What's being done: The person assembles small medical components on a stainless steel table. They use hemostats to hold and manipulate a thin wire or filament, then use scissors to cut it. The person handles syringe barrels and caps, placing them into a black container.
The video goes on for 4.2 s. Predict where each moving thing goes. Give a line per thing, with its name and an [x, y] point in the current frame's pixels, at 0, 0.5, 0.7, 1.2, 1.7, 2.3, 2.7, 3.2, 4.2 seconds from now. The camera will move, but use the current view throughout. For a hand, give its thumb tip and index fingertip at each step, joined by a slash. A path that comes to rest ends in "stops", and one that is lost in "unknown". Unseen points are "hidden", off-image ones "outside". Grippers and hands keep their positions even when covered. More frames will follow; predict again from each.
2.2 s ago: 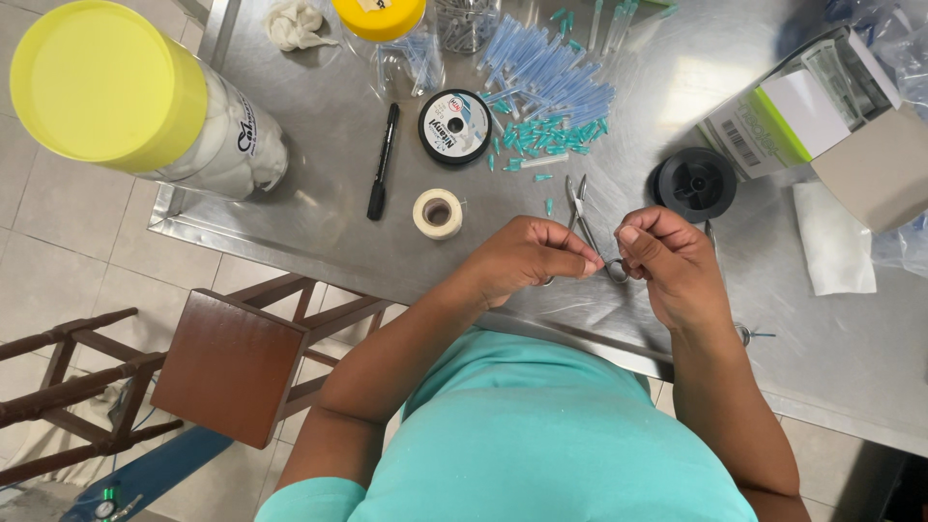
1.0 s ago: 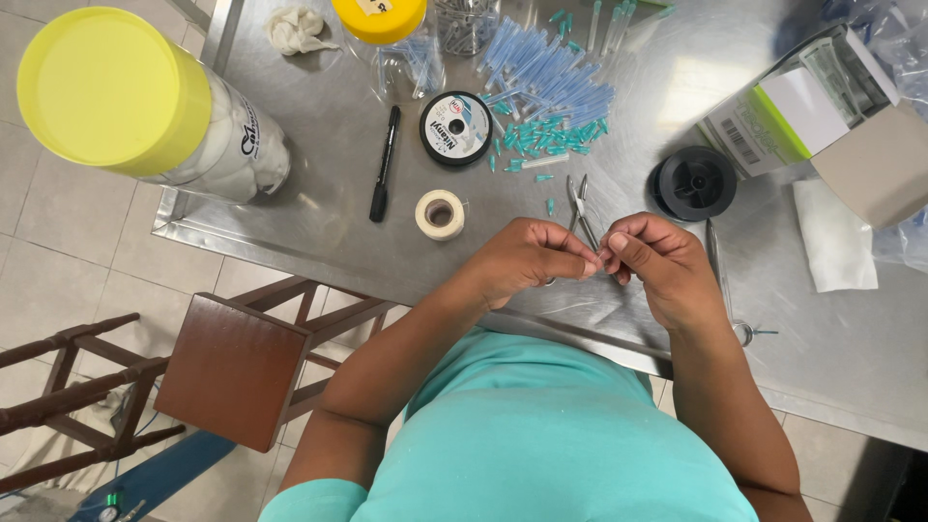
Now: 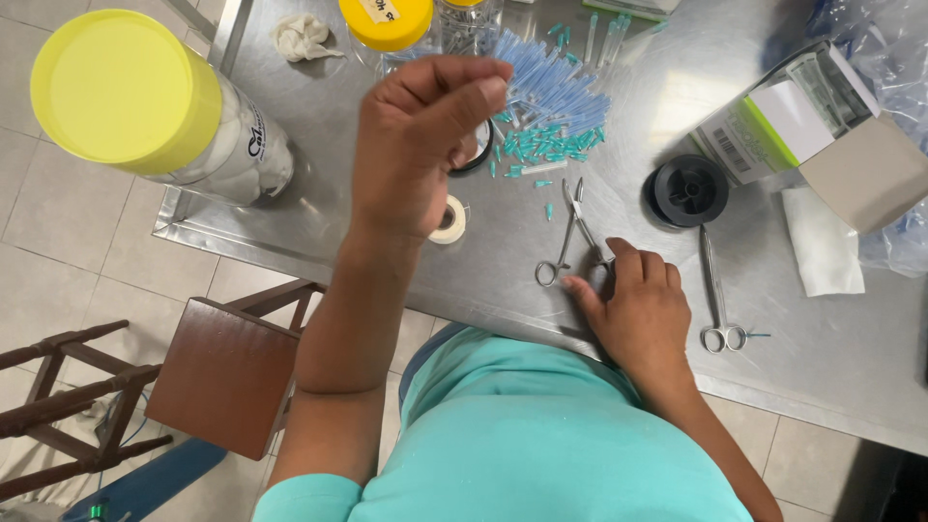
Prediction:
curved steel hemostat: [576, 229] [587, 219] [586, 224] [596, 236] [622, 257] [605, 275] [601, 273] [604, 271] [593, 276]
thin needle with nylon thread: [510, 75] [554, 194] [550, 200] [553, 203] [570, 210] [602, 242] [598, 243] [601, 237] [584, 225]
left hand: [500, 95]/[505, 81] [551, 204]/[553, 192] [549, 211]/[552, 200] [551, 212]/[555, 202] [564, 216]/[568, 209] [590, 250]/[596, 238] [585, 252]/[593, 238] [585, 249]/[594, 235] [574, 228]/[579, 221]
right hand: [570, 283]/[613, 246] [567, 263]/[629, 224] [575, 260]/[630, 229] [606, 288]/[632, 241] [606, 333]/[619, 288] [675, 347]/[568, 322] [669, 338]/[574, 323] [602, 319]/[589, 341] [642, 330]/[564, 330]

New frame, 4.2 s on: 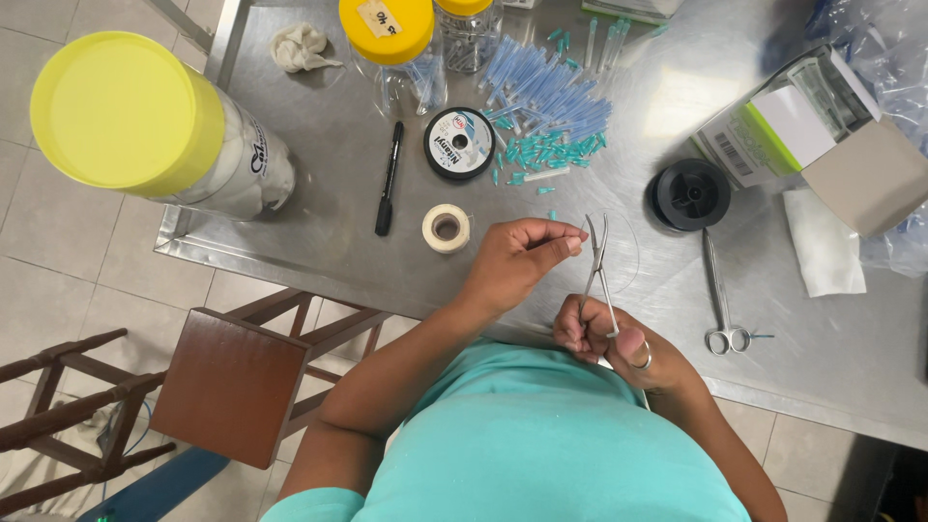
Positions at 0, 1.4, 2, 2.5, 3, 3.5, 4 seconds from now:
curved steel hemostat: [599, 287] [606, 280] [613, 304] stops
thin needle with nylon thread: [587, 233] [593, 249] [583, 253] [581, 260] stops
left hand: [577, 237]/[581, 229] [581, 261]/[589, 247] [578, 270]/[584, 258] [576, 271]/[584, 261] [577, 272]/[585, 264] stops
right hand: [649, 339]/[569, 338] [671, 308]/[589, 344] [599, 367]/[616, 359] [588, 366]/[612, 361] [583, 363]/[609, 357] stops

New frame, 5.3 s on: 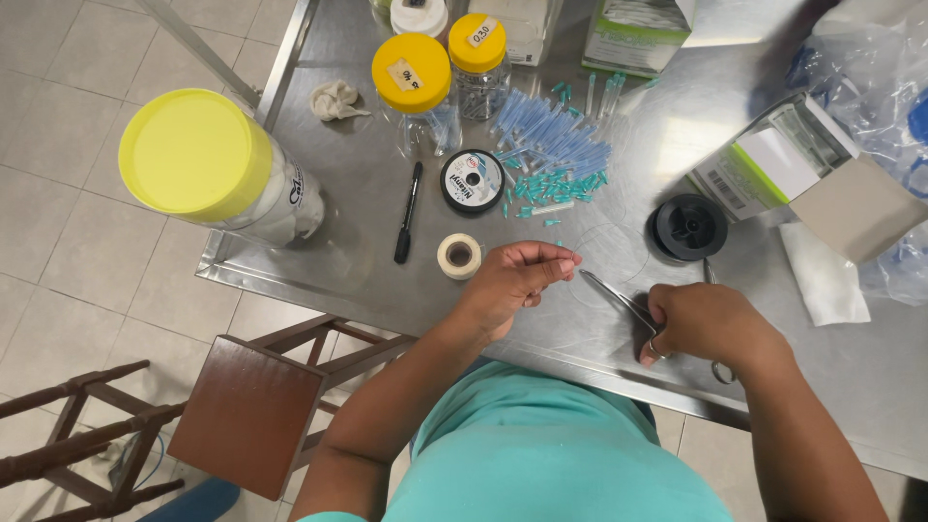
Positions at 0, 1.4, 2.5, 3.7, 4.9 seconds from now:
thin needle with nylon thread: [579, 265] [603, 243] [602, 266] [578, 260] [585, 257]
left hand: [570, 265]/[573, 261] [594, 253]/[602, 245] [564, 249]/[565, 224] [560, 293]/[572, 267] [571, 294]/[582, 264]
right hand: [646, 363]/[666, 332] [610, 242]/[607, 244] [611, 260]/[609, 263] [583, 246]/[581, 247] [589, 239]/[590, 250]

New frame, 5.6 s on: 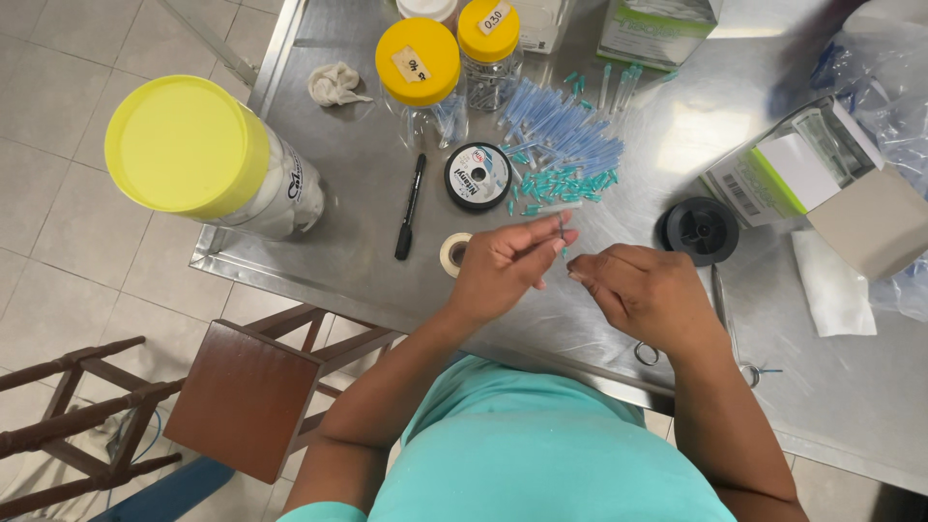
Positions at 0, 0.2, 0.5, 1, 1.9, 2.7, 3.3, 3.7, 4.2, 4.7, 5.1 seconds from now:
thin needle with nylon thread: [563, 239] [595, 267] [565, 235] [574, 234] [604, 273] [616, 251] [609, 247] [589, 257] [608, 253] [649, 221] [642, 222]
clear plastic needle cap: [560, 207] [560, 207] [560, 207] [560, 207] [560, 207] [560, 207] [560, 207] [560, 207] [560, 207] [588, 213] [617, 219]
left hand: [565, 247]/[569, 218] [578, 291]/[594, 266] [573, 258]/[576, 220] [580, 251]/[580, 219] [593, 294]/[582, 251] [604, 257]/[614, 246] [594, 256]/[595, 249] [587, 268]/[584, 262] [604, 257]/[606, 247] [563, 206]/[564, 210] [601, 218]/[613, 215]
right hand: [577, 266]/[582, 272] [602, 245]/[600, 251] [585, 251]/[585, 254] [596, 252]/[596, 256] [608, 290]/[601, 238] [622, 249]/[627, 256] [583, 289]/[612, 226] [587, 268]/[587, 248] [616, 248]/[616, 248] [663, 214]/[665, 219] [657, 218]/[660, 222]

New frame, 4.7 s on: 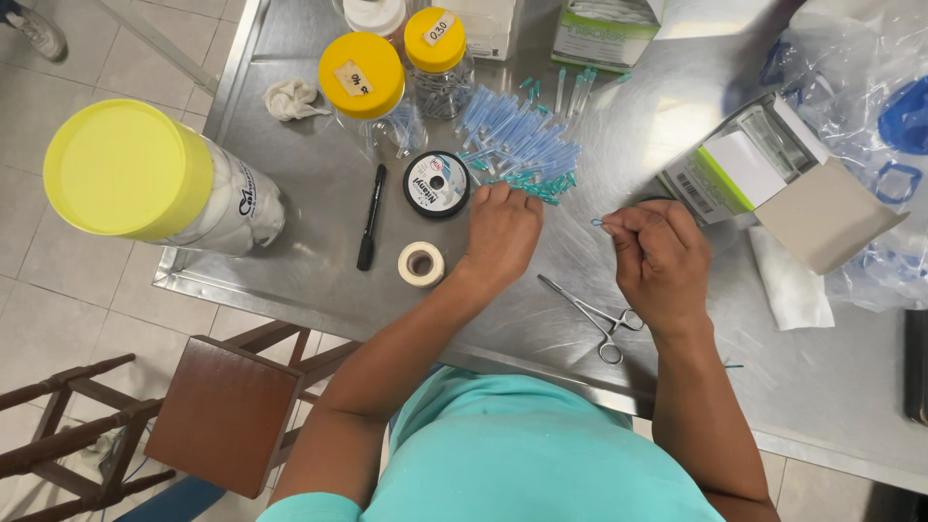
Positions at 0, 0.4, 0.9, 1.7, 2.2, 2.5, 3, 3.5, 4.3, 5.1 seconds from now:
thin needle with nylon thread: [597, 222] [592, 223] [585, 226] [579, 240] [574, 241] [573, 249] hidden hidden hidden hidden
clear plastic needle cap: [547, 217] [568, 221] [573, 226] [570, 242] [566, 243] [569, 245] [566, 244] [563, 241] hidden hidden
left hand: [526, 209]/[526, 213] [553, 220]/[565, 216] [559, 226]/[574, 223] [560, 235]/[575, 234] [560, 249]/[575, 239] [560, 254]/[566, 257] [564, 252]/[575, 242] [556, 254]/[560, 219] [530, 182]/[532, 183] [566, 105]/[561, 114]
right hand: [609, 215]/[612, 219] [605, 218]/[609, 222] [596, 223]/[602, 225] [566, 253]/[579, 217] [584, 242]/[585, 230] [578, 259]/[578, 243] [570, 250]/[572, 241] [573, 244]/[576, 236] [608, 220]/[600, 214] [616, 215]/[611, 209]

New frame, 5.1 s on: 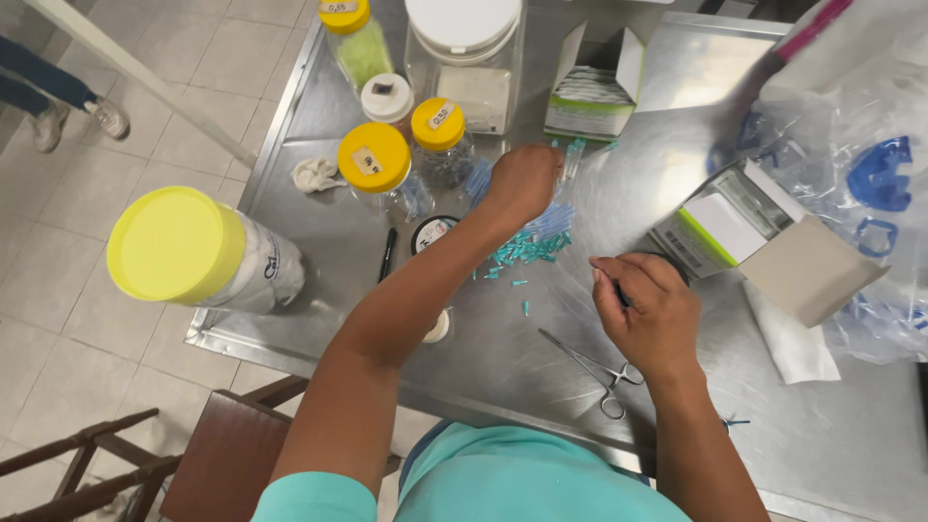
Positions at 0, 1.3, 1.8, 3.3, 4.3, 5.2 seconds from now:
black spool of blue line: [652, 278] [652, 278] [639, 284] [600, 290] [719, 318] [628, 435]
bunch of clear tubes with teal hubs: [567, 160] [614, 247] [592, 251] stops
left hand: [556, 170]/[553, 178] [597, 256]/[616, 252] [562, 278]/[571, 266] [575, 301]/[559, 235] [366, 184]/[389, 199] unknown
right hand: [599, 271]/[594, 266] [642, 263]/[647, 255] [624, 304]/[658, 247] [583, 304]/[621, 253] [700, 340]/[751, 267] [610, 375]/[603, 405]

